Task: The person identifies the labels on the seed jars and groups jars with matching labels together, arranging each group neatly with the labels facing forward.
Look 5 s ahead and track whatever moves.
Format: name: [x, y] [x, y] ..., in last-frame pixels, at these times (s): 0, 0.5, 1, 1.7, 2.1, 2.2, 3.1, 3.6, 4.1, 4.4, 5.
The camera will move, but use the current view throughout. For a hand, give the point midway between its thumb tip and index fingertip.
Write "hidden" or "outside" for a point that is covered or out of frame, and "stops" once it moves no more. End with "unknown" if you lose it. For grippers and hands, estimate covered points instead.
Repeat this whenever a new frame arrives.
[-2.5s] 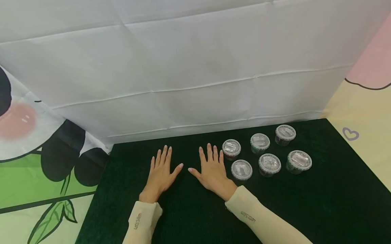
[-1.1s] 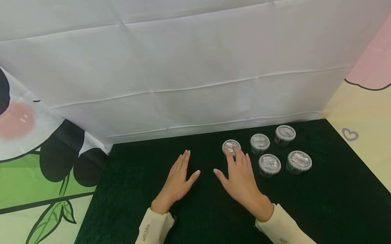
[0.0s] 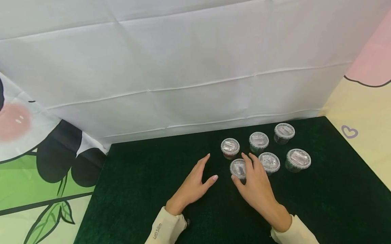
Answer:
red-labeled seed jar with clear lid: [239, 170] [239, 170] [239, 170] [241, 170] [239, 170] [238, 170] [226, 173] [222, 172] [220, 175] stops
left hand: [208, 164] [218, 166] [225, 167] [229, 167] [228, 167] [226, 166] [216, 168] [211, 166] [211, 169] [209, 167] [208, 168]
right hand: [232, 165] [235, 166] [236, 168] [238, 169] [236, 168] [235, 168] [225, 169] [223, 167] stops

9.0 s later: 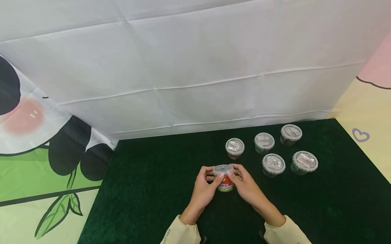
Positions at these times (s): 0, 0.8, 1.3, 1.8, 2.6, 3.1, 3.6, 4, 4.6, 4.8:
red-labeled seed jar with clear lid: [224, 178] [225, 178] [219, 177] [200, 171] [173, 169] [165, 166] [160, 162] [157, 160] stops
left hand: [214, 170] [212, 168] [207, 167] [188, 162] [162, 163] [154, 163] [150, 160] stops
right hand: [223, 168] [225, 166] [219, 166] [199, 160] [171, 161] [163, 160] [159, 157] stops

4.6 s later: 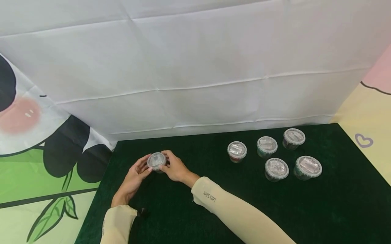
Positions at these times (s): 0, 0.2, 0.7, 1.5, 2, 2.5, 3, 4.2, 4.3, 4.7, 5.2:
left hand: [147, 161] [147, 160] [147, 160] [142, 158] [167, 158] [188, 159] [200, 159] [214, 157] [215, 156] [218, 156] [220, 154]
right hand: [156, 159] [156, 159] [156, 159] [175, 154] [192, 155] [208, 157] [220, 158] [236, 163] [237, 162] [238, 158] [237, 154]

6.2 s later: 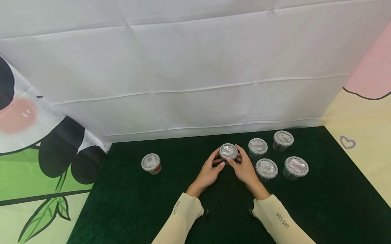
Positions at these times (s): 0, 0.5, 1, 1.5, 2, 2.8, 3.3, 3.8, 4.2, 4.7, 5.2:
red-labeled seed jar with clear lid: [229, 153] [226, 158] [222, 164] [220, 169] [218, 169] [221, 170] [220, 174] stops
left hand: [216, 155] [213, 157] [210, 158] [210, 161] [209, 161] stops
right hand: [227, 152] [224, 154] [221, 159] [220, 163] stops

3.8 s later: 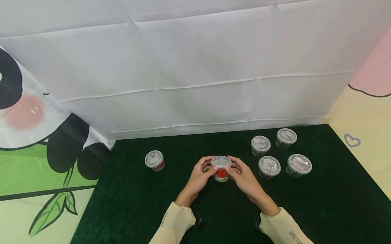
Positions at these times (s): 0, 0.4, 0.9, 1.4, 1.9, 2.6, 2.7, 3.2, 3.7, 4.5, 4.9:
red-labeled seed jar with clear lid: [221, 169] [222, 170] [222, 170] [221, 169] [221, 169] [220, 171] [219, 170] [219, 170] [219, 172] [205, 170] [196, 167]
left hand: [211, 160] [212, 161] [211, 160] [210, 160] [209, 160] [209, 161] [208, 160] [209, 162] [209, 162] [195, 164] [187, 164]
right hand: [222, 161] [222, 161] [222, 161] [222, 161] [221, 160] [221, 160] [221, 160] [219, 162] [219, 163] [204, 163] [194, 162]

